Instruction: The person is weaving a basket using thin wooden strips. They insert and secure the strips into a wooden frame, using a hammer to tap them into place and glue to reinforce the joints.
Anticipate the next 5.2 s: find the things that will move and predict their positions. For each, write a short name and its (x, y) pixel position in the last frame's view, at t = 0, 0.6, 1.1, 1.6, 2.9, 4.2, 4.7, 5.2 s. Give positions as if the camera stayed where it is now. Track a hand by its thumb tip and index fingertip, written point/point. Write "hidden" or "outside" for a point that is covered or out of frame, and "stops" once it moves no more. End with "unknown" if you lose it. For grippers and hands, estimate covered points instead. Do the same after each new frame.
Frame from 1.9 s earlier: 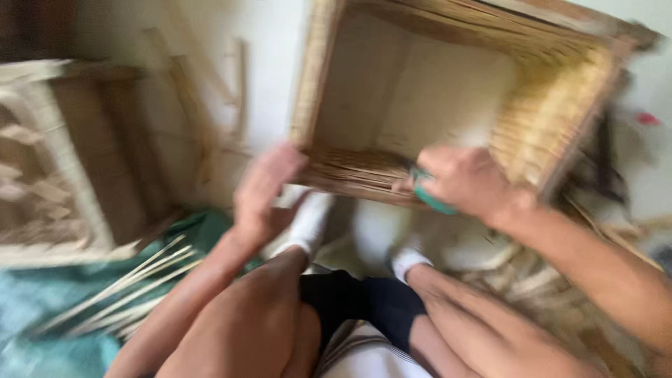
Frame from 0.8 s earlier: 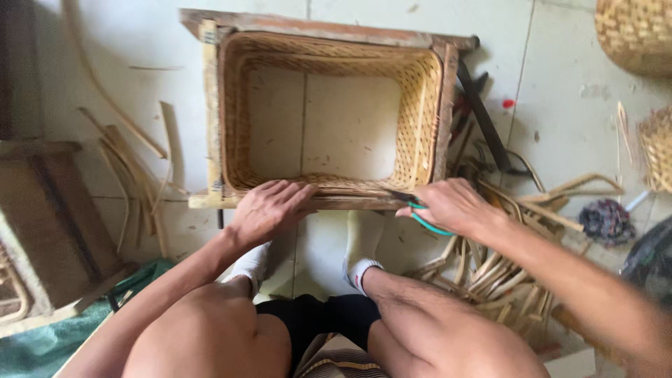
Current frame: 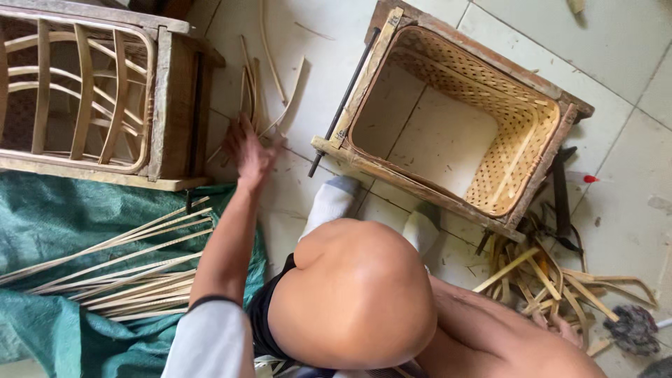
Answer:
long pale bamboo rim strip: hidden hidden hidden hidden hidden hidden (547, 183) (409, 198)
left hand: (283, 139)/(240, 111) (299, 208)/(292, 218) (289, 250)/(280, 263) outside/(33, 171) (291, 133)/(283, 134) unknown
right hand: (330, 310)/(348, 286) (461, 329)/(472, 324) (450, 334)/(454, 317) (312, 291)/(306, 272) (460, 277)/(467, 259) (525, 294)/(532, 278) unknown

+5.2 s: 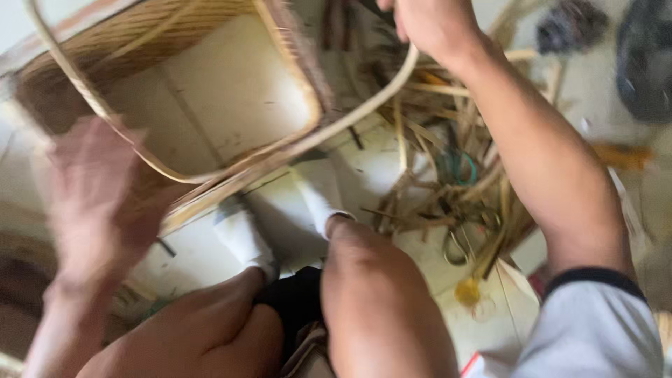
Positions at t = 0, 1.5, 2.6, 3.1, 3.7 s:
long pale bamboo rim strip: (247, 163) (294, 120) (252, 151) (255, 166) (247, 165)
right hand: outside/(387, 4) outside outside (304, 1)/(326, 13) outside/(311, 3)

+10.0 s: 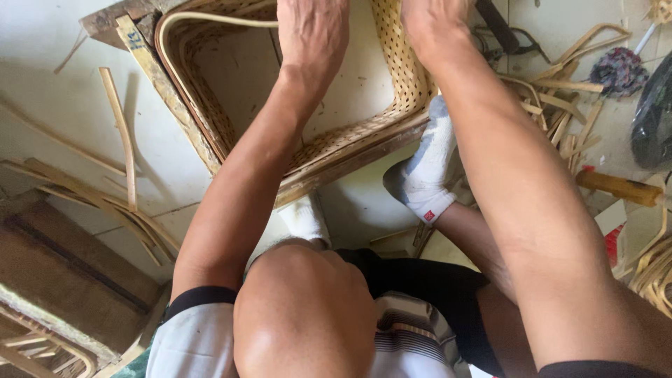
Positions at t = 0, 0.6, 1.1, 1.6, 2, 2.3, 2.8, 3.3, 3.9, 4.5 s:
long pale bamboo rim strip: hidden hidden (249, 11) (275, 37) (277, 44) (297, 8) (306, 11) outside outside outside

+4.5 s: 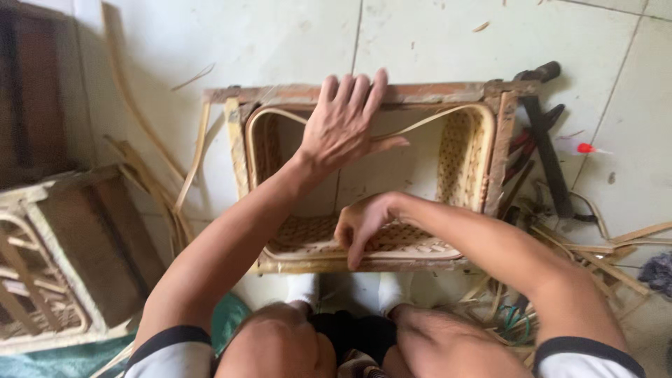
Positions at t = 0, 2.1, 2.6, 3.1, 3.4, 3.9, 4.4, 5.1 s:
long pale bamboo rim strip: (383, 134) (394, 119) (390, 115) (374, 123) stops
right hand: (354, 266)/(358, 254) (349, 265)/(358, 253) (351, 278)/(344, 232) (351, 278)/(346, 228) (353, 234)/(357, 217) (542, 200)/(553, 193) (521, 147)/(515, 147) (324, 270)/(337, 256)

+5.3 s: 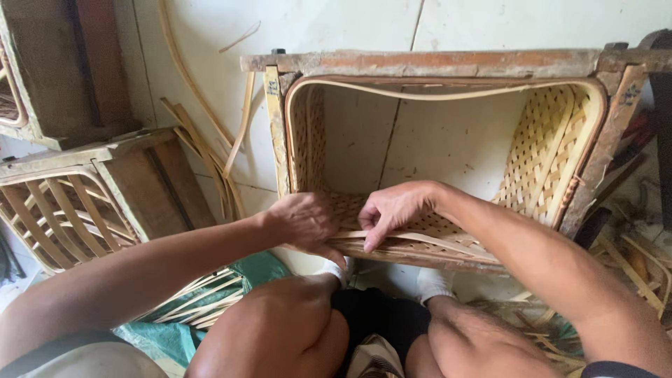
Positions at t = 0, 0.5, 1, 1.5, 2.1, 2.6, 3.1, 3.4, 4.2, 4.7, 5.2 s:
long pale bamboo rim strip: (441, 97) (445, 87) (447, 74) (447, 74) (467, 69) (454, 73) (452, 73) (425, 88) (410, 78) (423, 84) (419, 88)
red-and-black pliers: (638, 131) (638, 131) (638, 131) (638, 131) (638, 131) (638, 131) (638, 131) (638, 131) (667, 129) outside outside
left hand: (339, 270)/(309, 230) (346, 247)/(327, 219) (304, 213)/(301, 184) (296, 181)/(295, 160) (490, 98)/outside (483, 87)/(442, 29) (485, 79)/outside (490, 134)/(503, 130) (495, 263)/(497, 248) (476, 274)/(480, 256) (508, 245)/(506, 236)
right hand: (369, 249)/(383, 240) (377, 242)/(381, 228) (400, 187)/(399, 174) (569, 188)/(576, 180) (385, 267)/(399, 209) (377, 257)/(388, 221) (378, 260)/(385, 222) (523, 253)/(561, 247) (593, 134)/(667, 126) outside outside

